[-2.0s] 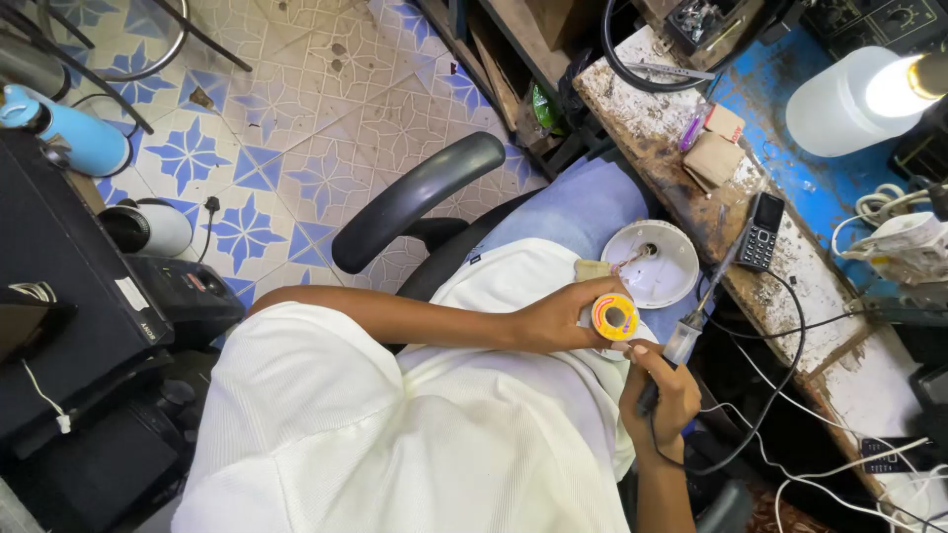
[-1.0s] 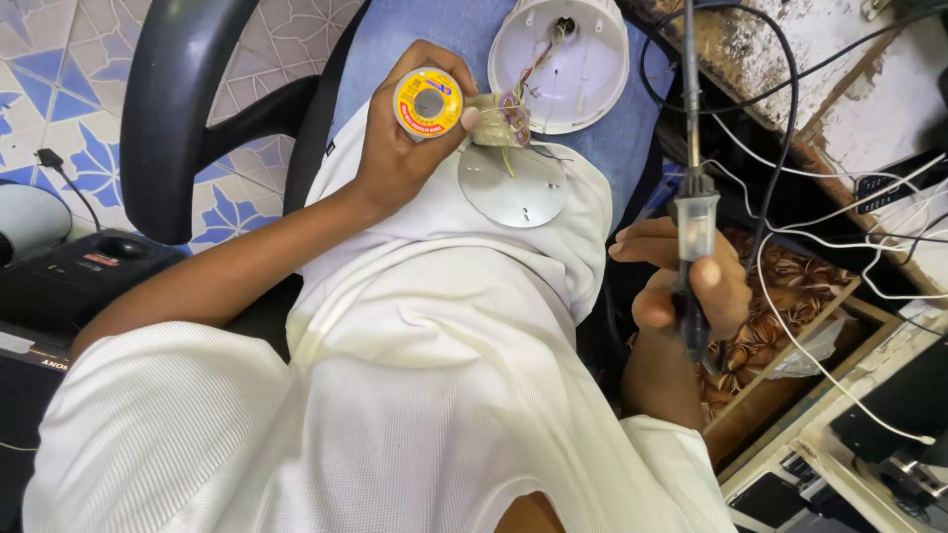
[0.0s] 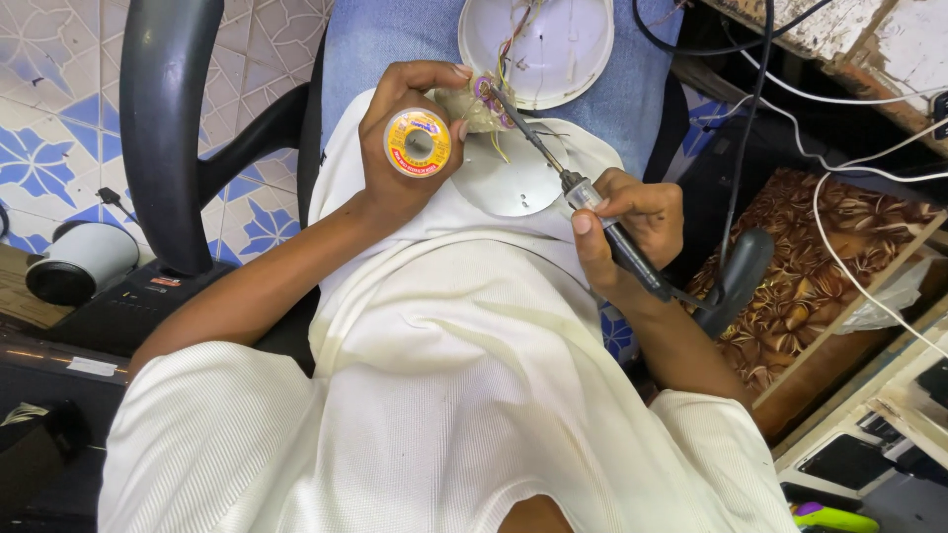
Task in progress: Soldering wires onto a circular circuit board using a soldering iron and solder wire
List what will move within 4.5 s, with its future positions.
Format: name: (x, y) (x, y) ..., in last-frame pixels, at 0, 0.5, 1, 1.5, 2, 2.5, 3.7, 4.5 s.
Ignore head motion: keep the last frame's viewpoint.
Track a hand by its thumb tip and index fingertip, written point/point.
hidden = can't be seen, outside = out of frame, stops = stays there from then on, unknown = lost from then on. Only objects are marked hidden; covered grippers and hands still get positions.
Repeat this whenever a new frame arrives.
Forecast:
soldering iron with black handle: (584, 195) (582, 192) (574, 198) (575, 201) (571, 201) (571, 200) (568, 207) (575, 203)
taped purple battery pack with wires: (477, 104) (484, 102) (482, 104) (485, 107) (494, 106) stops
left hand: (465, 119)/(448, 131) (468, 120)/(453, 129) (467, 118)/(452, 128) (472, 117)/(457, 130) (473, 115)/(468, 115) (474, 114)/(462, 125) stops
right hand: (583, 214)/(612, 212) (586, 207)/(612, 204) (570, 213)/(595, 210) (573, 219)/(594, 215) (567, 221)/(588, 214) stops

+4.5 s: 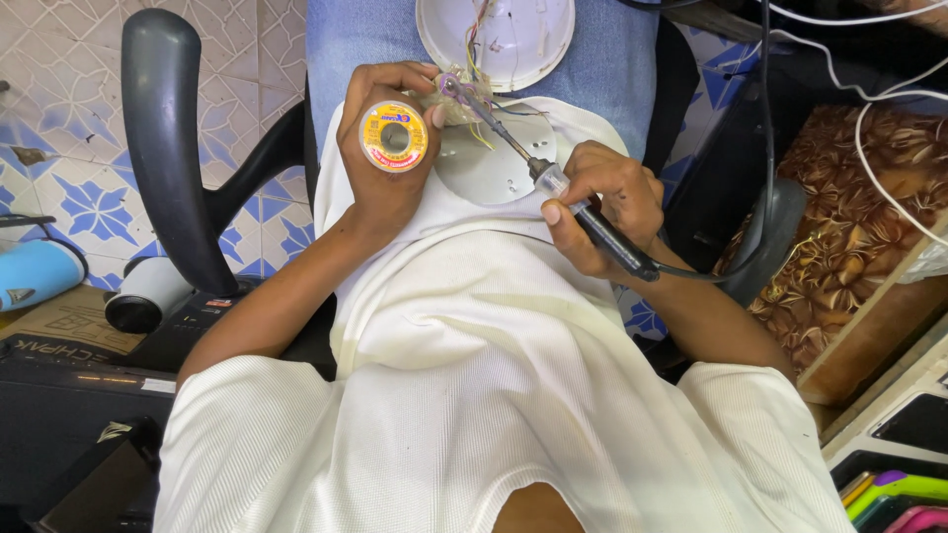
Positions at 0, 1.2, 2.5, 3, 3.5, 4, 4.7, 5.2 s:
soldering iron with black handle: (552, 181) (576, 171) (601, 163) (582, 165) (569, 176) (564, 176) (585, 164) (583, 161)
solder wire spool with yellow label: (394, 136) (397, 135) (421, 138) (425, 137) (426, 137) (428, 135) (440, 133) (443, 131)
left hand: (439, 103)/(428, 118) (448, 109)/(429, 109) (457, 119)/(446, 114) (440, 123)/(449, 115) (435, 125)/(449, 114) (430, 131)/(448, 114) (439, 129)/(460, 110) (438, 125)/(460, 108)
right hand: (549, 205)/(572, 193) (576, 189)/(601, 183) (610, 179)/(628, 168) (587, 181)/(602, 169) (569, 195)/(579, 183) (562, 199)/(571, 190) (588, 183)/(597, 170) (589, 178)/(597, 166)

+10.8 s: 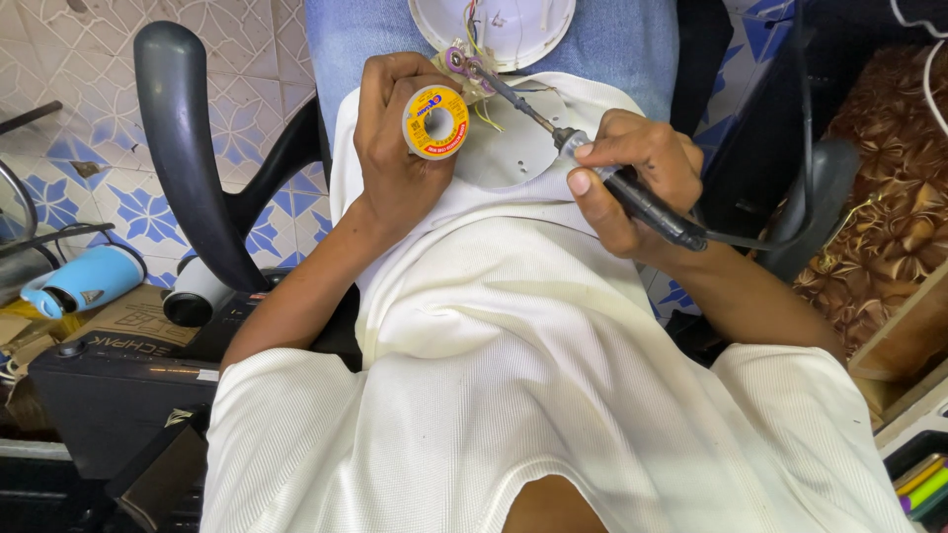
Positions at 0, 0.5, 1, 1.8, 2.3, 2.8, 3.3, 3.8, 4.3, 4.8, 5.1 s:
soldering iron with black handle: (576, 148) (555, 166) (546, 176) (552, 173) (571, 160) (588, 151) (614, 149) (592, 210) (570, 208) (561, 214) (559, 213)
solder wire spool with yellow label: (436, 121) (427, 116) (402, 100) (390, 97) (410, 106) (423, 117) (454, 137) (454, 152) stops
taped purple battery pack with wires: (465, 70) (463, 69) (461, 75) (457, 82) (465, 78) (467, 83) (465, 87) (463, 98) (469, 95) stops
left hand: (431, 120)/(455, 97) (430, 106)/(445, 84) (438, 83)/(426, 74) (435, 82)/(426, 68) (452, 89)/(436, 81) (437, 103)/(442, 96) (445, 134)/(460, 102) (459, 133)/(456, 120) (467, 127)/(457, 121) stops
right hand: (578, 170)/(589, 156) (554, 195)/(561, 190) (542, 200)/(557, 206) (554, 204)/(558, 198) (572, 189)/(575, 174) (592, 176)/(596, 164) (618, 174)/(633, 158) (593, 235)/(604, 220) (568, 234)/(572, 221) (559, 238)/(562, 228) (555, 238)/(561, 230)

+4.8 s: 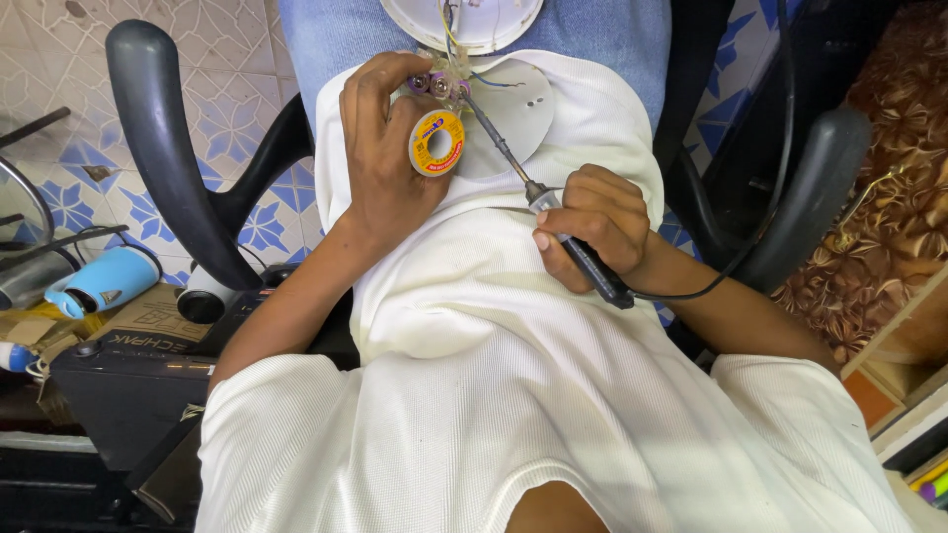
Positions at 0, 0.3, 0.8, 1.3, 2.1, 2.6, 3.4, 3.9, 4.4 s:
soldering iron with black handle: (544, 204) (542, 204) (543, 204) (550, 194) (573, 169) (549, 191) stops
solder wire spool with yellow label: (436, 144) (436, 143) (434, 143) (431, 145) (416, 149) stops
left hand: (442, 114)/(438, 110) (441, 114)/(437, 109) (442, 113)/(435, 108) (434, 126)/(432, 112) (429, 114)/(424, 119) stops
right hand: (542, 229)/(546, 218) (538, 230)/(545, 221) (540, 232)/(543, 218) (551, 222)/(556, 206) (588, 190)/(598, 171) (553, 218)/(561, 202) stops

